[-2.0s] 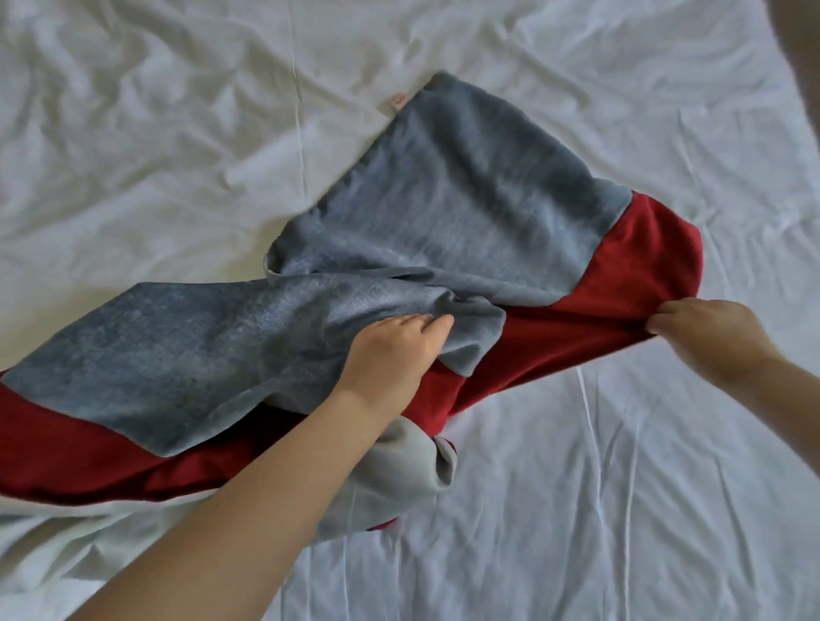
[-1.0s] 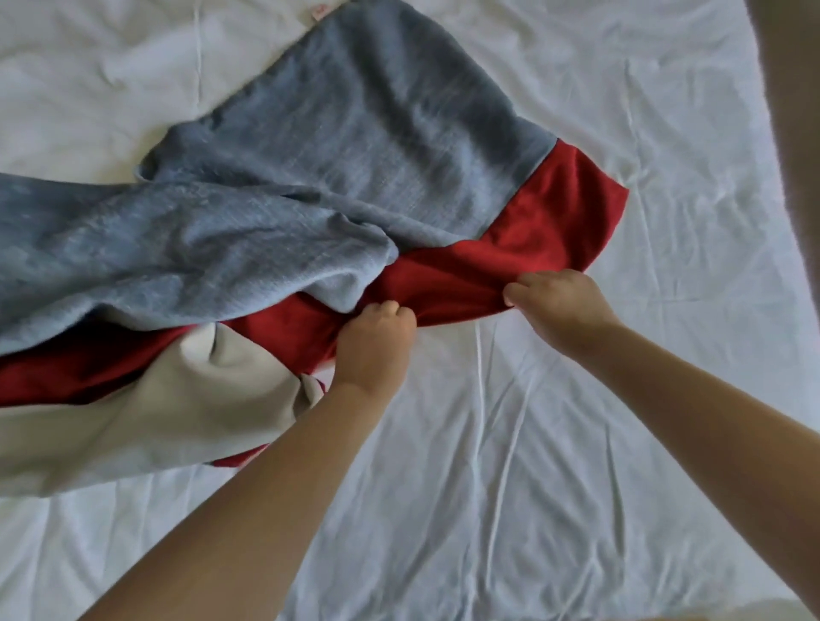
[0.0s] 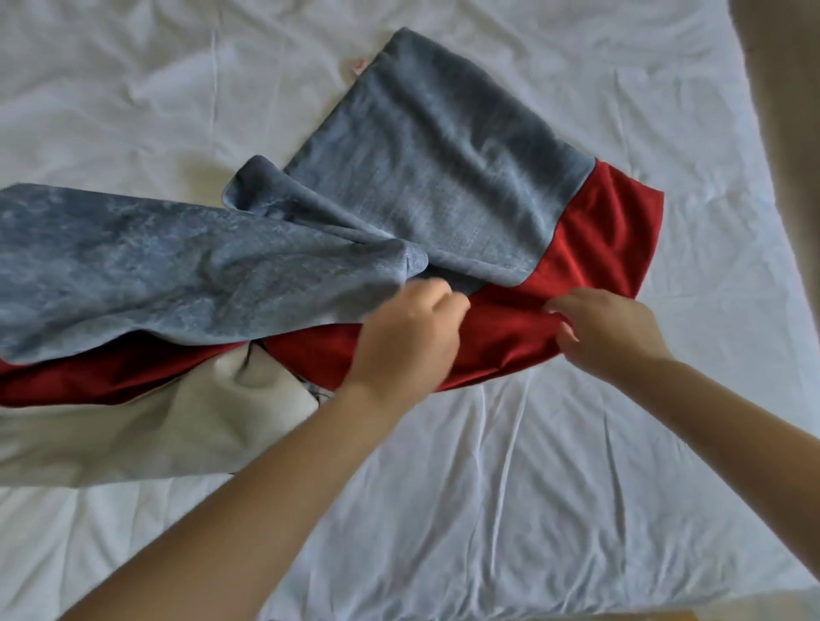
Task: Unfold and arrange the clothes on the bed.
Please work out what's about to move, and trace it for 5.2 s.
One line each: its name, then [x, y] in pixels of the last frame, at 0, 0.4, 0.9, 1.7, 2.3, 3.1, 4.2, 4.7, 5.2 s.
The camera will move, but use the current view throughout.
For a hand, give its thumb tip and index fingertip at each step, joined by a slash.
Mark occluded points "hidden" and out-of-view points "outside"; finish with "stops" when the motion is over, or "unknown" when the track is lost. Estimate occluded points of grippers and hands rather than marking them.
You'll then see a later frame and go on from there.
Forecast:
blue-gray bed runner with red border: [295, 275] [222, 288] [155, 295] [172, 400] [223, 393] [171, 318] [95, 305] [83, 318] outside
left hand: [446, 321]/[456, 308] [342, 317]/[314, 310] [236, 327]/[259, 316] [78, 446]/[52, 440] [257, 307]/[240, 318] [12, 197]/[13, 207] outside outside outside
right hand: [561, 324]/[545, 306] [344, 296]/[344, 290] [328, 333]/[313, 313] [161, 411]/[162, 411] [309, 267]/[263, 277] [278, 115]/[285, 124] outside outside outside

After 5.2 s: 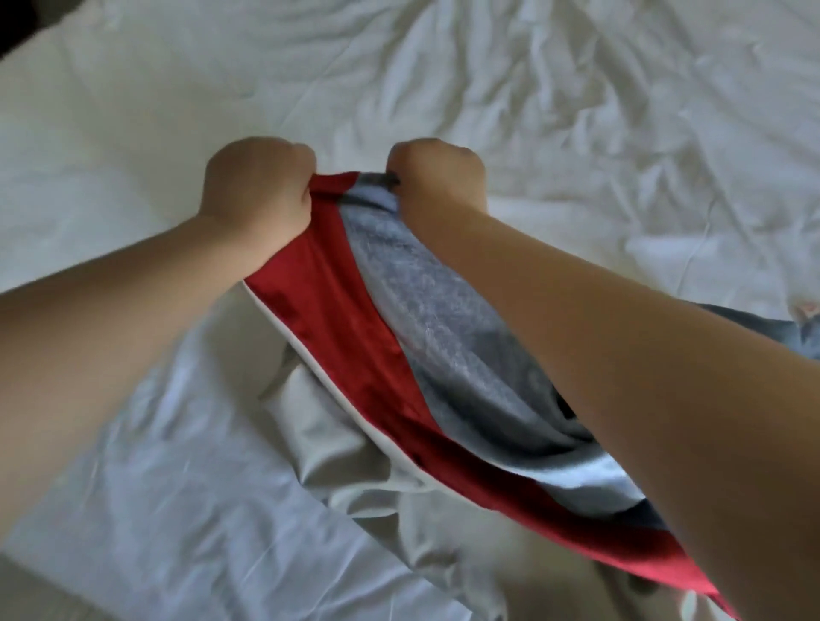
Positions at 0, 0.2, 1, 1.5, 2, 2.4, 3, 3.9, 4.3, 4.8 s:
blue-gray bed runner with red border: [525, 423] [514, 422] [538, 444] [528, 445] [515, 390] [517, 386] [527, 391] [538, 406] [538, 402] [567, 414]
left hand: [289, 182]/[286, 182] [270, 198]/[273, 199] [513, 337]/[509, 328] [497, 288]/[500, 295] [421, 164]/[421, 170] [557, 197]/[561, 187] [708, 269]/[707, 260] [782, 307]/[789, 296] outside/[819, 323] outside
right hand: [418, 175]/[403, 176] [398, 193]/[378, 185] [563, 319]/[541, 307] [609, 256]/[600, 255] [737, 248]/[733, 247] [666, 234]/[654, 229] [748, 314]/[734, 321] outside/[812, 319] outside outside

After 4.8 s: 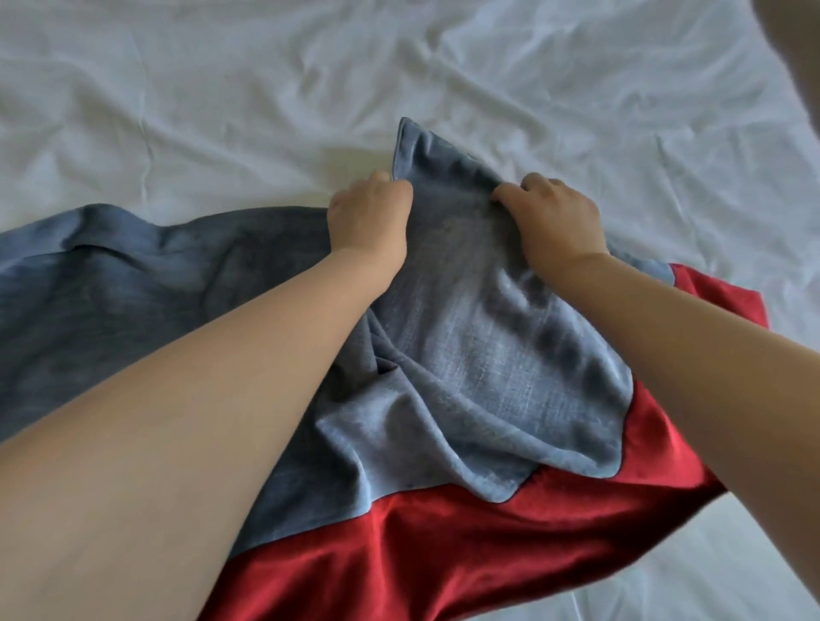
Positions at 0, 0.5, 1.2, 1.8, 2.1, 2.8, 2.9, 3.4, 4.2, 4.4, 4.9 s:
blue-gray bed runner with red border: [320, 416] [338, 355] [232, 377] [232, 377] [182, 370] [260, 394] [260, 398] [271, 405] [303, 431] [301, 437] [331, 476]
left hand: [373, 213]/[395, 195] [528, 231]/[553, 226] [537, 314]/[499, 276] outside outside outside outside outside outside outside outside
right hand: [535, 218]/[510, 190] [747, 250]/[728, 228] [551, 287]/[554, 247] outside outside/[508, 593] outside outside outside outside outside outside

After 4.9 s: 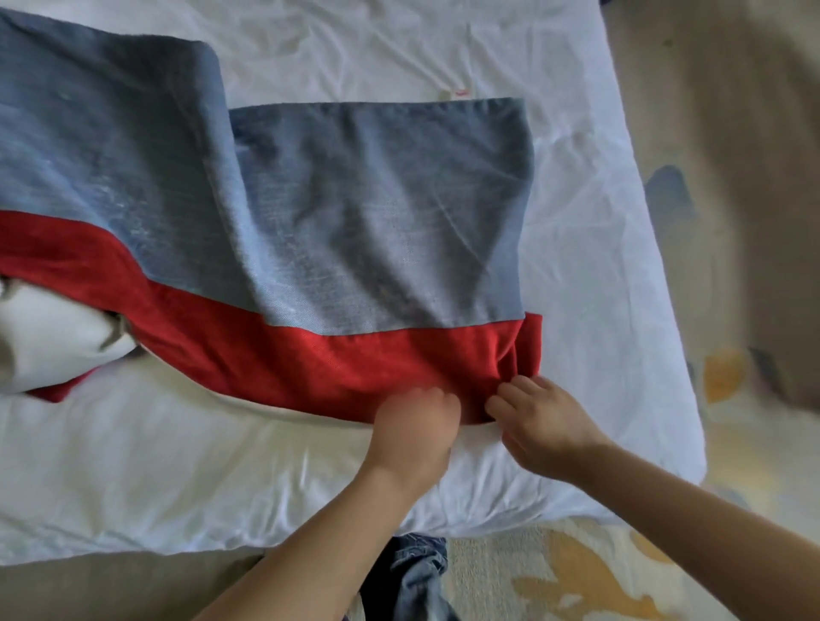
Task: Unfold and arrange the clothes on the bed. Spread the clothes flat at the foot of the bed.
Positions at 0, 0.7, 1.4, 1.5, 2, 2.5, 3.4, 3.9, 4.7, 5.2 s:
blue-gray bed runner with red border: [179, 224] [234, 234] [294, 233] [303, 234] [312, 252] [343, 265] [394, 273] [385, 291] [440, 292] [451, 291]
left hand: [429, 459]/[439, 438] [508, 446]/[521, 430] [551, 434]/[576, 423] [560, 439]/[588, 429] [618, 357]/[602, 357] [582, 258]/[605, 267] [616, 204]/[631, 205] [568, 165]/[583, 150] [667, 157]/[667, 168] [688, 212]/[689, 195]
right hand: [513, 431]/[509, 425] [583, 413]/[567, 414] [631, 399]/[623, 410] [642, 415]/[633, 417] [648, 383]/[639, 381] [618, 320]/[616, 307] [704, 306]/[692, 301] [631, 225]/[639, 235] [693, 229]/[691, 229] [711, 262]/[709, 274]

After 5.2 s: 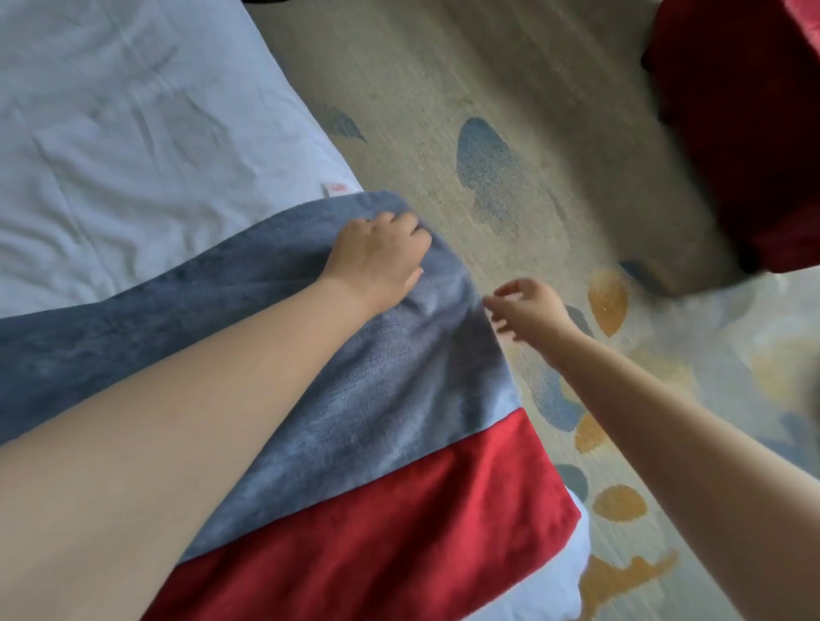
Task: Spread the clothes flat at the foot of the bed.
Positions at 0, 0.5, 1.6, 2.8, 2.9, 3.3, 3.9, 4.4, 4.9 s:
blue-gray bed runner with red border: [263, 423] [270, 439] [38, 587] outside outside outside outside outside outside
left hand: [422, 263]/[416, 238] [405, 277]/[399, 272] outside outside outside outside outside outside outside
right hand: [483, 298]/[491, 306] [510, 409]/[532, 407] outside outside outside outside outside outside outside

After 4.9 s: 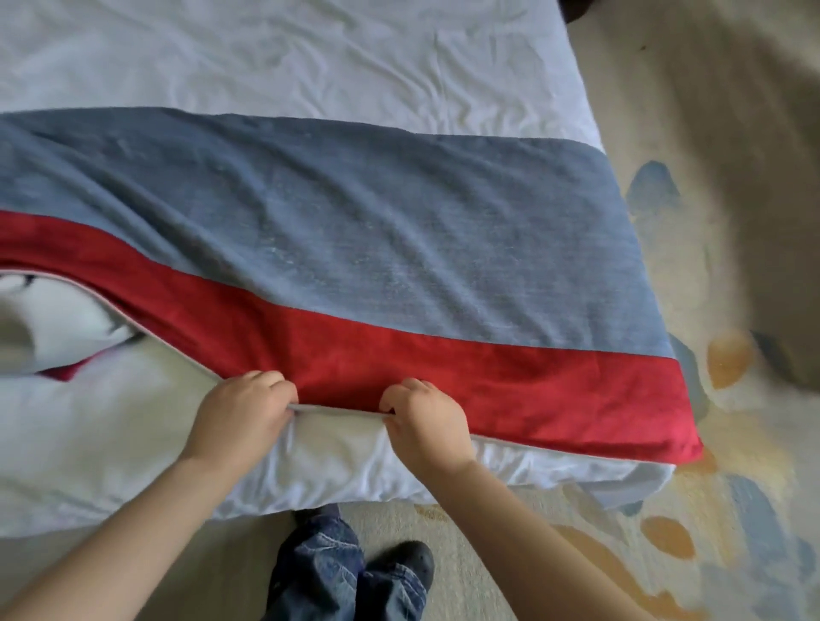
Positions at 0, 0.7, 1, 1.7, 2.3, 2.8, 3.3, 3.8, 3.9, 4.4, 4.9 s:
blue-gray bed runner with red border: [269, 256] [196, 258] [151, 266] [112, 268] [183, 240] [282, 247] [244, 227] [195, 234] [190, 233] [153, 221] [96, 245]
left hand: [275, 424]/[274, 423] [206, 435]/[223, 424] [198, 453]/[210, 451] [90, 474]/[101, 448] [285, 204]/[294, 211] [310, 157]/[306, 148] [266, 109]/[231, 138] [227, 128]/[207, 129] [218, 128]/[206, 129] [136, 124]/[156, 112] [131, 177]/[142, 171]
right hand: [397, 414]/[384, 406] [304, 436]/[309, 419] [321, 462]/[309, 454] [192, 451]/[198, 433] [408, 214]/[407, 219] [447, 140]/[446, 142] [400, 121]/[405, 135] [287, 132]/[295, 135] [280, 127]/[289, 134] [278, 119]/[275, 110] [213, 192]/[220, 167]

